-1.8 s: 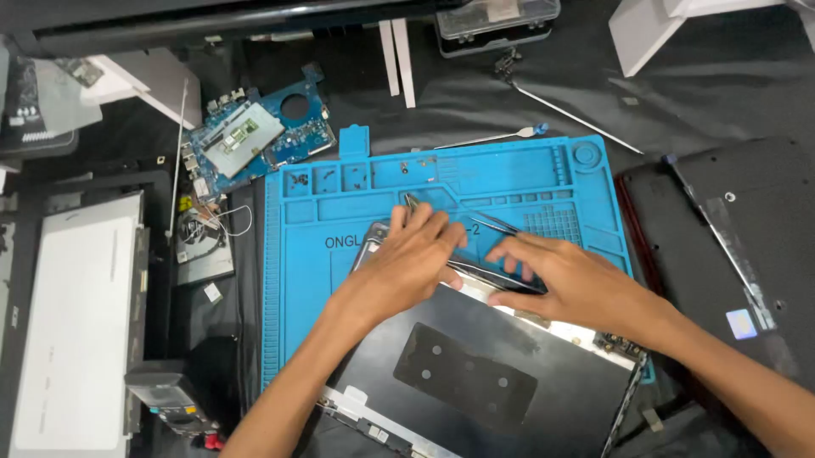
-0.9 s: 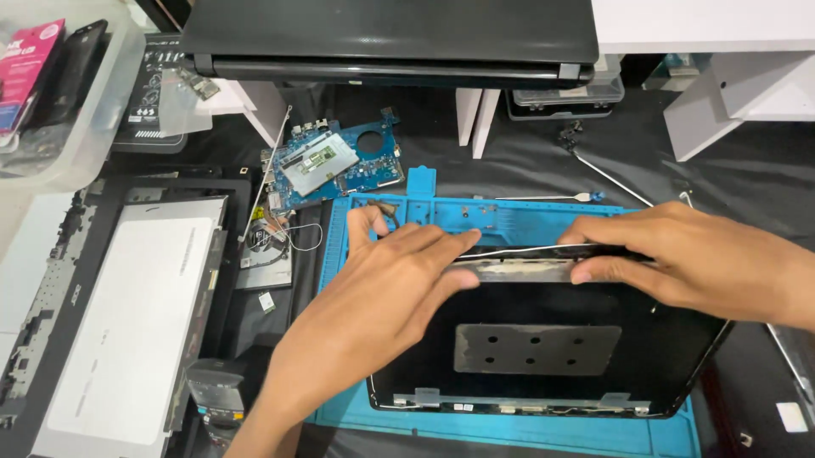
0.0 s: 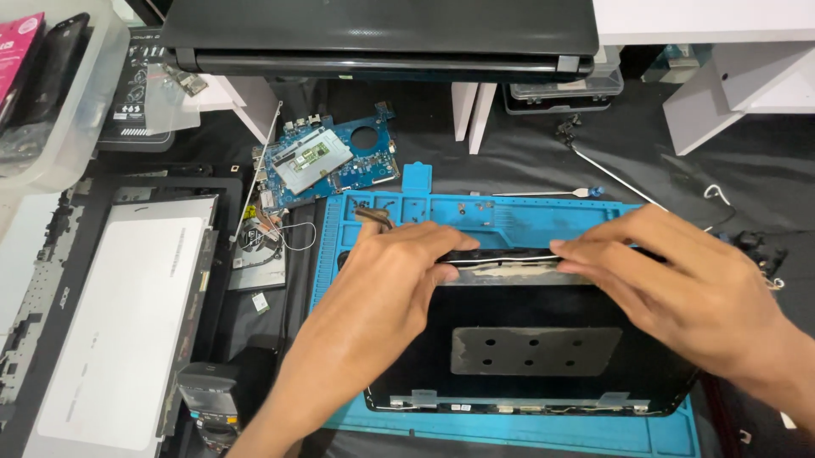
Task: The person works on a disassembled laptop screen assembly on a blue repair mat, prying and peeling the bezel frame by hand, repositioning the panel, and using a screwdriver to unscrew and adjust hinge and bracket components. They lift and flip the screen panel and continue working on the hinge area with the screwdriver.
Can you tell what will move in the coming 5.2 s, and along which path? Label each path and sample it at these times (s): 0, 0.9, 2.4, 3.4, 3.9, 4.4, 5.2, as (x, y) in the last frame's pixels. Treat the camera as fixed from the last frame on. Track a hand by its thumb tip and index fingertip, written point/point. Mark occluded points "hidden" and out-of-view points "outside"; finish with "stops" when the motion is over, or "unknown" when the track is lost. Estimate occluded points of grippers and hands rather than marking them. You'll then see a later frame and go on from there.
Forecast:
left hand: (448, 271)/(469, 248) (471, 268)/(474, 255) (464, 281)/(477, 270) (467, 297)/(505, 262) (520, 282)/(525, 259) (503, 272)/(501, 271) (467, 303)/(489, 280)
right hand: (567, 277)/(564, 248) (594, 293)/(529, 281) (583, 289)/(527, 277) (594, 288)/(559, 274) (595, 295)/(567, 273) (599, 296)/(570, 272) (601, 307)/(573, 279)

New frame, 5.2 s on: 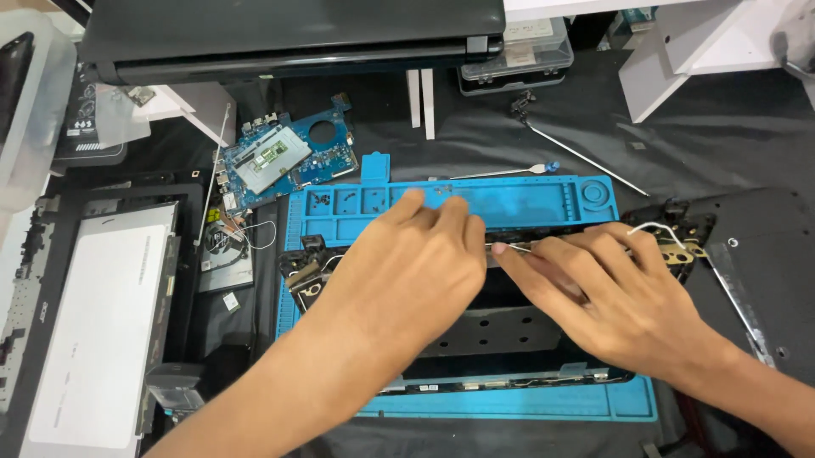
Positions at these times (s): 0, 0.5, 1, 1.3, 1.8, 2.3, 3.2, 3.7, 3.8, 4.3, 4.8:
black laptop screen lid assembly with hinges and cables: (484, 313) (480, 310) (484, 308) (483, 304) (483, 306) (488, 303) (487, 305) (490, 300) (494, 298) (506, 294) (504, 299)
left hand: (413, 284)/(434, 261) (434, 269)/(459, 244) (444, 268)/(478, 236) (457, 264)/(481, 234) (478, 262)/(485, 241) (501, 254)/(488, 246) (526, 256)/(537, 220) (586, 240)/(569, 229) (589, 236)/(576, 224) (586, 234)/(579, 216) (587, 248)/(608, 205)
right hand: (542, 277)/(511, 252) (569, 269)/(531, 250) (571, 264)/(535, 248) (574, 265)/(536, 248) (575, 277)/(540, 248) (553, 264)/(555, 236) (608, 260)/(625, 248) (653, 258)/(661, 242) (660, 249)/(675, 235) (664, 262)/(654, 239) (671, 255)/(647, 228)

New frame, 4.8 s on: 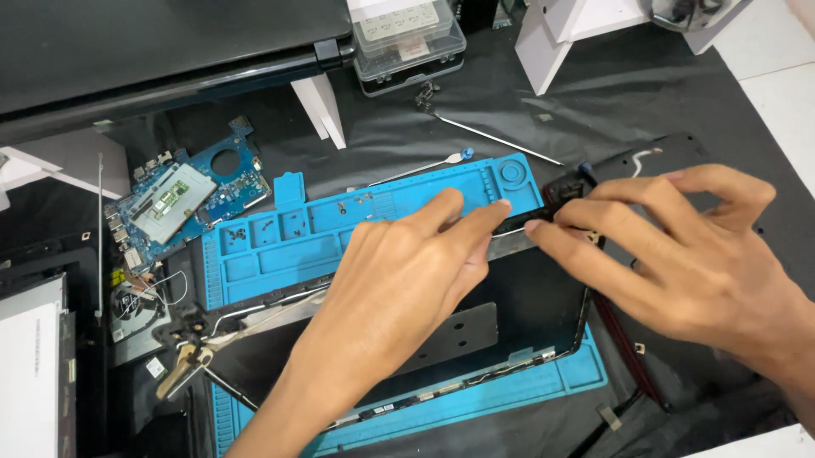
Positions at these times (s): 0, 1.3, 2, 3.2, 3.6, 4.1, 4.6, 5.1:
left hand: (485, 257)/(499, 209) (507, 238)/(480, 236) (530, 238)/(498, 218) (539, 229)/(498, 226) (536, 222)/(493, 227) (540, 223)/(500, 218) (552, 220)/(503, 216) (554, 230)/(500, 230)
right hand: (570, 249)/(542, 226) (570, 250)/(537, 234) (753, 148)/(664, 144) (579, 258)/(574, 252) (571, 250)/(577, 243) (575, 223)/(577, 218) (579, 223)/(578, 213) (583, 198)/(560, 179)

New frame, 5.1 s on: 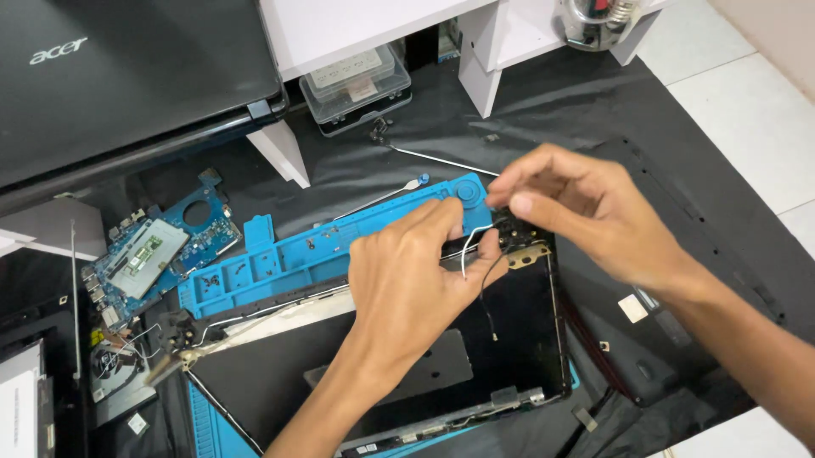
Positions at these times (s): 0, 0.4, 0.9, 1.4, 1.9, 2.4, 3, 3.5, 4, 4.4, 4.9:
left hand: (497, 237)/(449, 242) (503, 244)/(454, 245) (490, 235)/(496, 210) (479, 232)/(473, 223) (474, 233)/(466, 222) (473, 231)/(465, 220) (463, 247)/(474, 233) (475, 250)/(483, 228) (485, 249)/(486, 230) (481, 235)/(476, 226) (480, 234)/(476, 221)
right hand: (519, 205)/(499, 191) (507, 236)/(491, 223) (505, 237)/(496, 222) (507, 235)/(499, 225) (509, 256)/(497, 217) (498, 257)/(489, 219) (496, 256)/(492, 219) (492, 256)/(490, 219) (494, 251)/(490, 220) (500, 237)/(491, 220) (497, 251)/(490, 222)

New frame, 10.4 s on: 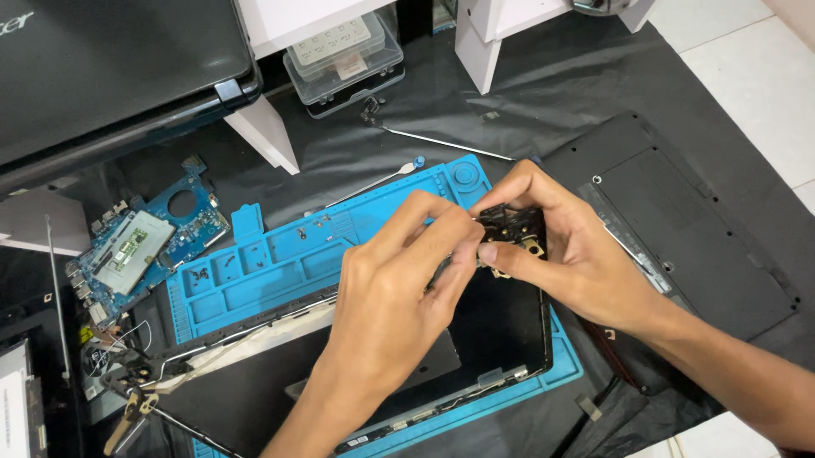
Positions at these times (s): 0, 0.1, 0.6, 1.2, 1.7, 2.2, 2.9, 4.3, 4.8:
left hand: (470, 249)/(471, 229) (467, 251)/(467, 231) (468, 250)/(469, 230) (472, 236)/(482, 205) (471, 235)/(472, 217) (477, 229)/(459, 219) (479, 239)/(473, 221) (485, 237)/(470, 218) (487, 242)/(471, 217)
right hand: (485, 252)/(481, 222) (485, 248)/(480, 220) (486, 242)/(476, 218) (487, 241)/(486, 222) (489, 242)/(482, 220) (490, 244)/(486, 214) (492, 241)/(484, 219) (502, 246)/(493, 214) (494, 244)/(498, 230)

